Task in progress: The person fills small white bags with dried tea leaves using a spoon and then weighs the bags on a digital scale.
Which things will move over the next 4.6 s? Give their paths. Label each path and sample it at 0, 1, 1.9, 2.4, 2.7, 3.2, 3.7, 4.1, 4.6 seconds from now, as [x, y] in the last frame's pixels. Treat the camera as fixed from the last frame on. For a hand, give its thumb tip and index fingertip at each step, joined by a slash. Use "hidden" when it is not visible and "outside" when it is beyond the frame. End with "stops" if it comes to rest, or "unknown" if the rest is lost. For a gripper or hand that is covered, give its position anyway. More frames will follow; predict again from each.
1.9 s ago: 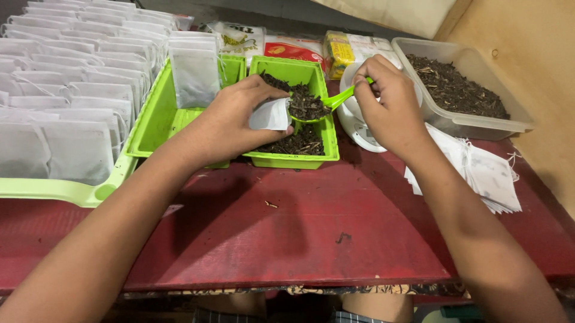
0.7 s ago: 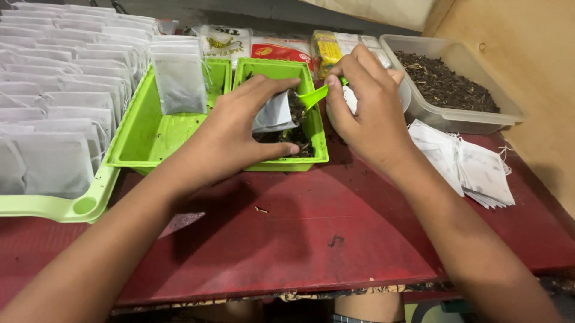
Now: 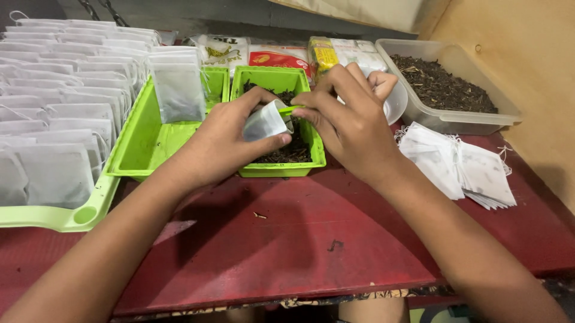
green plastic scoop: [289, 110] [300, 81] [275, 141] stops
white drawstring tea bag: [265, 124] [247, 114] [264, 103] [275, 83] [277, 89] [275, 90] [275, 92] [272, 109] [274, 112]
left hand: [289, 139]/[280, 111] [253, 92]/[236, 118] [267, 94]/[276, 88] [279, 121]/[282, 107] [279, 129]/[280, 112] [278, 121]/[282, 102] [283, 121]/[286, 98] [281, 121]/[284, 108] [278, 115]/[270, 108]
right hand: [294, 103]/[297, 106] [332, 77]/[334, 75] [283, 133]/[296, 119] [288, 120]/[293, 114] [285, 124]/[284, 105] [285, 125]/[287, 107] [291, 117]/[305, 125] [288, 119]/[286, 103] [291, 114]/[299, 113]

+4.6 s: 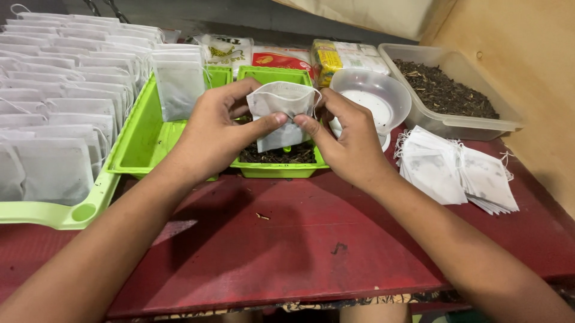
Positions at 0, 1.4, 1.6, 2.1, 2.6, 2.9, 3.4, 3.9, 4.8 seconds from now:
white drawstring tea bag: [281, 115] [292, 121] [291, 118] [298, 106] [295, 104] [287, 110] [284, 109] [304, 88] [291, 82]
left hand: [285, 118]/[277, 110] [289, 127]/[289, 118] [289, 127]/[295, 99] [294, 133]/[299, 116] [291, 130]/[295, 112] [289, 118]/[288, 94] [289, 114]/[287, 90] [290, 125]/[291, 109] [285, 121]/[282, 87]
right hand: [298, 117]/[305, 116] [299, 121]/[293, 106] [297, 118]/[293, 102] [308, 111]/[305, 98] [299, 119]/[295, 109] [293, 127]/[296, 110] [294, 127]/[296, 104] [303, 104]/[313, 82] [295, 124]/[305, 132]

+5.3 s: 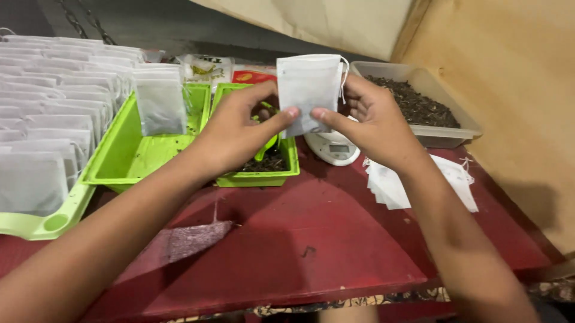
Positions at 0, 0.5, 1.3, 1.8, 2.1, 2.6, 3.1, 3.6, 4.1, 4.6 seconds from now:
white drawstring tea bag: [309, 92] [352, 88] [346, 112] stops
left hand: [297, 109]/[303, 104] [339, 95]/[328, 96] [331, 98]/[327, 94] [326, 104]/[320, 94] [324, 106]/[321, 92] [326, 100]/[313, 97] [328, 96]/[317, 99] [322, 104]/[317, 94] [317, 107]/[317, 93] [318, 107]/[319, 88]
right hand: [316, 113]/[314, 80] [371, 94]/[368, 94] [356, 111]/[363, 136] [370, 101]/[368, 112] [366, 107]/[365, 110] [370, 108]/[367, 107] [369, 110]/[366, 107] [370, 116]/[365, 112] stops

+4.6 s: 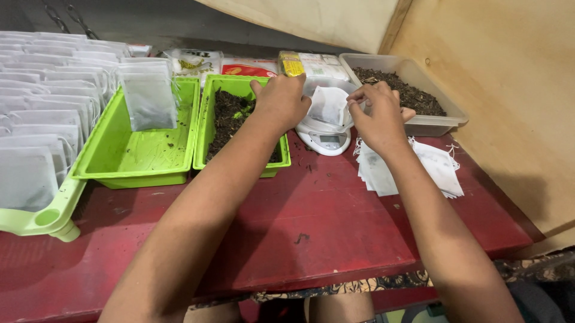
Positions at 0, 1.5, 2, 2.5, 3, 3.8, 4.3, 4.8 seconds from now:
left hand: [305, 98]/[305, 79] [315, 93]/[314, 83] [315, 94]/[311, 83] [314, 93]/[310, 84] [319, 95]/[315, 92] [321, 91]/[317, 96] [323, 91]/[319, 100] [323, 90]/[314, 104]
right hand: [353, 105]/[351, 100] [359, 89]/[351, 96] [361, 89]/[353, 94] [367, 85]/[355, 91] [355, 93]/[346, 99] [342, 98]/[342, 110] [342, 96]/[344, 117] [345, 94]/[346, 115]

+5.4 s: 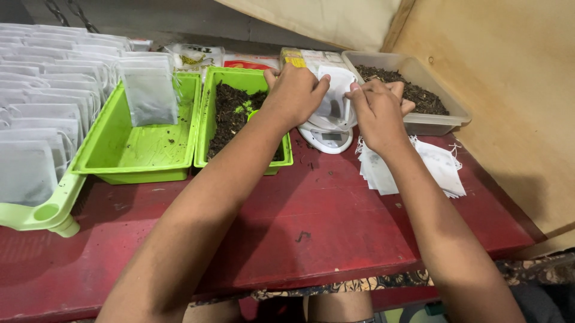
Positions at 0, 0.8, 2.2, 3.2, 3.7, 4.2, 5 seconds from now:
white drawstring tea bag: [334, 93] [347, 54] [143, 99] [150, 96] [145, 100] stops
left hand: [327, 78]/[316, 100] [332, 66]/[330, 41] [118, 83]/[96, 63] [145, 119]/[143, 115] [326, 133]/[322, 117] [382, 155]/[382, 134] [384, 149]/[379, 149]
right hand: [354, 87]/[350, 103] [363, 74]/[358, 54] [144, 111]/[158, 124] [364, 102]/[358, 97] [407, 152]/[405, 138] [402, 151]/[399, 137] [398, 144]/[402, 136]

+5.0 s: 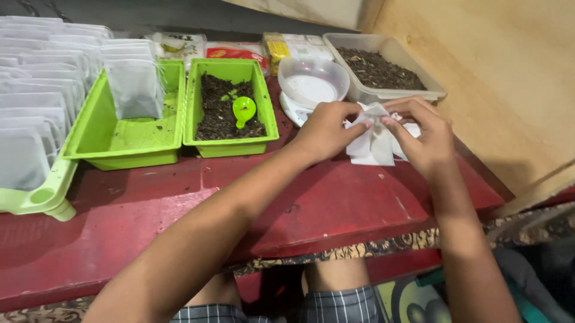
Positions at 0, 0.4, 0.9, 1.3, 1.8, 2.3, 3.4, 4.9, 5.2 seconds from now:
green plastic scoop: [243, 111] [243, 111] [243, 111] [243, 111] [243, 111] [243, 111] [243, 111] [230, 92] [227, 70]
white drawstring tea bag: [373, 127] [309, 73] [234, 93] [240, 96] [235, 104] [239, 108] [202, 78] [190, 73] [189, 71]
left hand: [369, 123]/[364, 124] [311, 77]/[294, 71] [215, 96]/[217, 89] [217, 96]/[218, 96] [253, 134]/[242, 65] [261, 137]/[247, 63] [221, 79]/[201, 82] [204, 78]/[192, 72] [201, 78]/[188, 74]
right hand: [381, 118]/[385, 110] [316, 73]/[333, 73] [259, 88]/[252, 83] [256, 101]/[252, 95] [254, 114]/[255, 93] [256, 109]/[252, 98] [236, 129]/[218, 111] [259, 90]/[257, 77] [243, 74]/[243, 69]

